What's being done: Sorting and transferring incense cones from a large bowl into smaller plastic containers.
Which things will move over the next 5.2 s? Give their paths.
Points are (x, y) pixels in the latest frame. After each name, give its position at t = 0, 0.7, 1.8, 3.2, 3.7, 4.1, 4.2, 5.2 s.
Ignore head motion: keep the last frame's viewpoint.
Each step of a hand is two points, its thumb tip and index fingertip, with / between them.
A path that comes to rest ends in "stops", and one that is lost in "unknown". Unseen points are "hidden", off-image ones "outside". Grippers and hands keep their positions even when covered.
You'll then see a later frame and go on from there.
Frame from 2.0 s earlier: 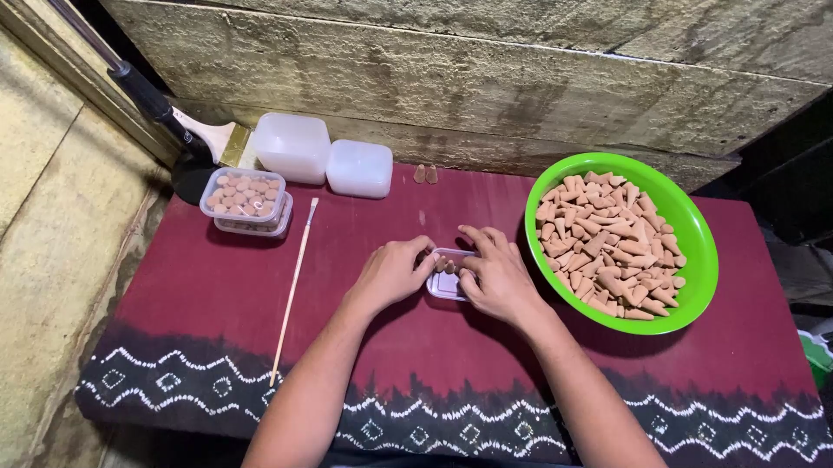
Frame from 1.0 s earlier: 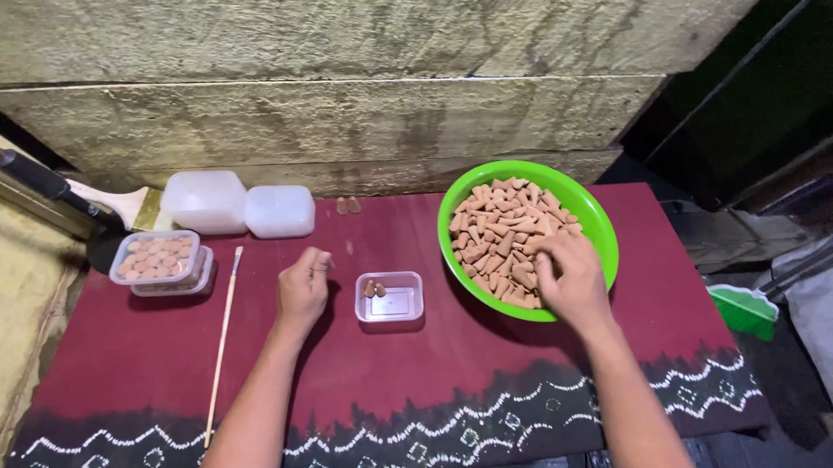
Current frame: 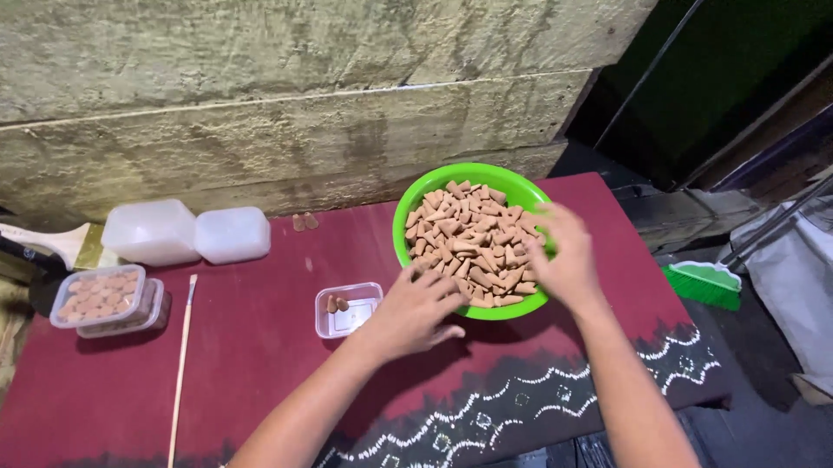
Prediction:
left hand: (464, 335)/(462, 303) (402, 241)/(398, 204) (419, 257)/(432, 217) (421, 249)/(432, 221) (508, 325)/(526, 297) (485, 272)/(492, 250) (480, 264)/(482, 242) (459, 226)/(460, 209)
right hand: (530, 240)/(527, 221) (570, 236)/(576, 206) (465, 243)/(457, 230) (560, 196)/(565, 191) (550, 201)/(550, 196) stops

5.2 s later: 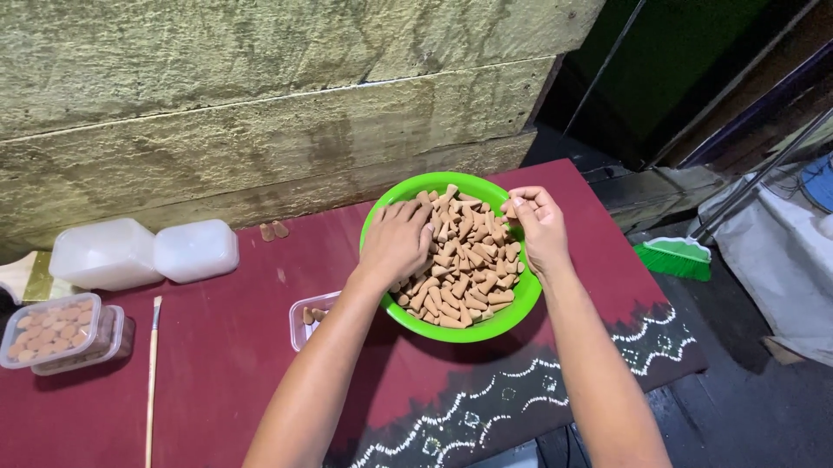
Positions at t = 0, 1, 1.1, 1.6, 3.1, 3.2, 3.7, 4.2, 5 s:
brown incense cone: (509, 209) (509, 210) (509, 210) (503, 209) (449, 211) stops
left hand: (431, 226)/(431, 208) (443, 236)/(440, 230) (442, 240)/(436, 232) (458, 235)/(454, 233) (430, 206)/(436, 197) (430, 206)/(436, 198) (433, 210)/(440, 202) stops
right hand: (518, 197)/(515, 190) (517, 198)/(514, 190) (516, 198)/(514, 191) (507, 204)/(507, 193) (460, 210)/(457, 184) (460, 209)/(458, 184) (458, 212)/(456, 194) stops

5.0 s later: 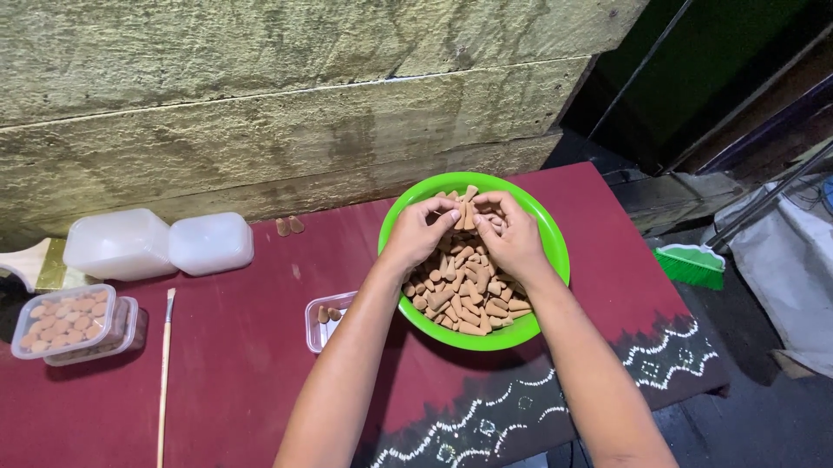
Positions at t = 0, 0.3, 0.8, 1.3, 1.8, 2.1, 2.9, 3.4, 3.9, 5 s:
brown incense cone: (469, 217) (468, 217) (469, 216) (470, 216) (469, 216) (469, 217) (471, 217) (470, 216) (490, 208) (485, 212)
left hand: (458, 214)/(465, 207) (460, 215)/(462, 207) (454, 212)/(456, 204) (456, 214)/(463, 204) (458, 214)/(463, 206) (461, 216)/(460, 206) (455, 215)/(462, 206) (459, 218)/(461, 207) (451, 211)/(451, 205) (445, 202)/(442, 193)
right hand: (479, 215)/(479, 197) (479, 215)/(479, 197) (479, 215)/(479, 197) (479, 214)/(479, 197) (478, 214)/(478, 197) (476, 214)/(477, 197) (477, 214)/(478, 198) (475, 215)/(477, 198) (494, 207)/(497, 196) (490, 212)/(491, 203)

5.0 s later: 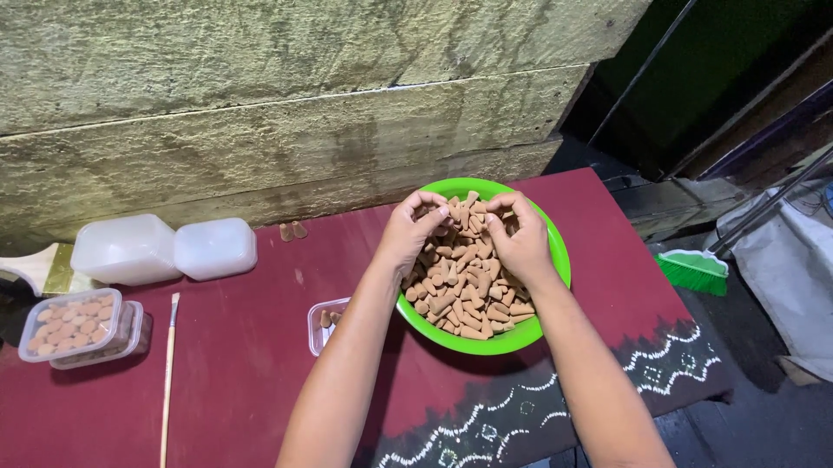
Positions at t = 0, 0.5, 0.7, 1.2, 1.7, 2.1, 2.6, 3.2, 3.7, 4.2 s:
brown incense cone: (449, 212) (453, 212) (459, 215) (462, 218) (463, 217) (465, 218) (464, 218) (464, 219) (462, 216) (379, 208)
left hand: (446, 206)/(442, 198) (449, 209)/(450, 199) (452, 213)/(453, 200) (457, 215)/(458, 202) (457, 216)/(460, 205) (457, 218)/(464, 205) (462, 224)/(464, 204) (465, 228)/(464, 207) (463, 221)/(461, 201) (385, 214)/(382, 197)
right hand: (491, 216)/(491, 207) (486, 218)/(479, 204) (483, 218)/(483, 192) stops

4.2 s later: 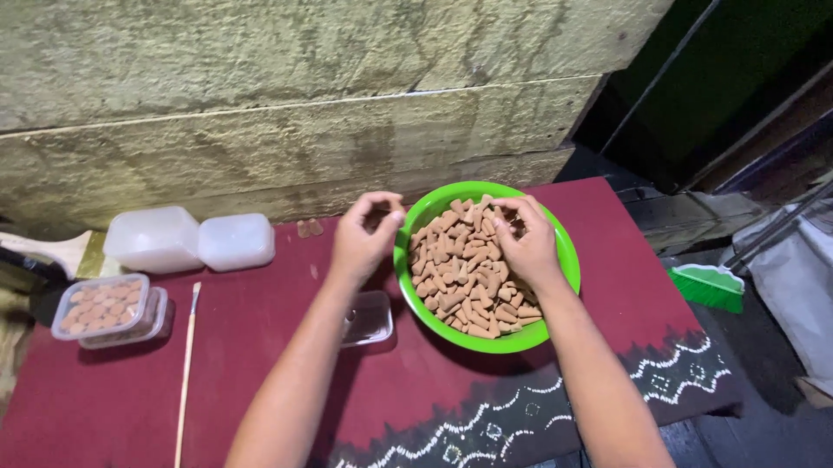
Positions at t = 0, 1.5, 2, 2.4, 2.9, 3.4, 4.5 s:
brown incense cone: (396, 208) hidden hidden hidden hidden hidden (358, 308)
left hand: (401, 214)/(399, 197) (357, 309)/(354, 304) (355, 313)/(352, 307) (355, 313)/(352, 307) (355, 312)/(352, 306) (354, 311)/(350, 306) (343, 308)/(349, 292)

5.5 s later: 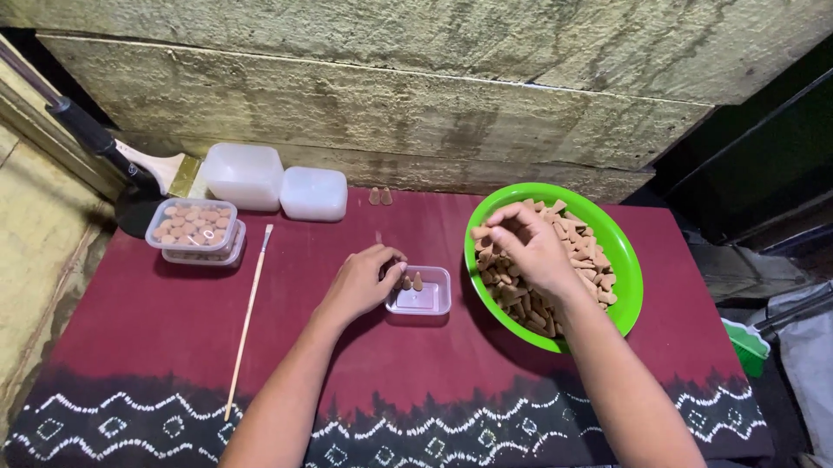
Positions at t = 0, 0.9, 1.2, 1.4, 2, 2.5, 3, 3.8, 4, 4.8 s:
brown incense cone: (480, 233) (428, 279) hidden hidden hidden hidden (427, 281) stops
left hand: (400, 266)/(403, 261) (400, 284)/(406, 258) (402, 288)/(401, 272) (402, 287)/(401, 274) (404, 289)/(401, 275) (404, 288)/(402, 276) (396, 253)/(387, 267) (380, 248)/(387, 253) (382, 249)/(387, 253) (377, 239)/(382, 257)
right hand: (490, 229)/(488, 219) (431, 279)/(437, 279) (424, 280)/(433, 282) (423, 277)/(432, 281) (421, 279)/(430, 284) (423, 277)/(430, 279) (430, 262)/(444, 267) (507, 302)/(501, 267) (535, 263)/(528, 242) (560, 283)/(555, 250)

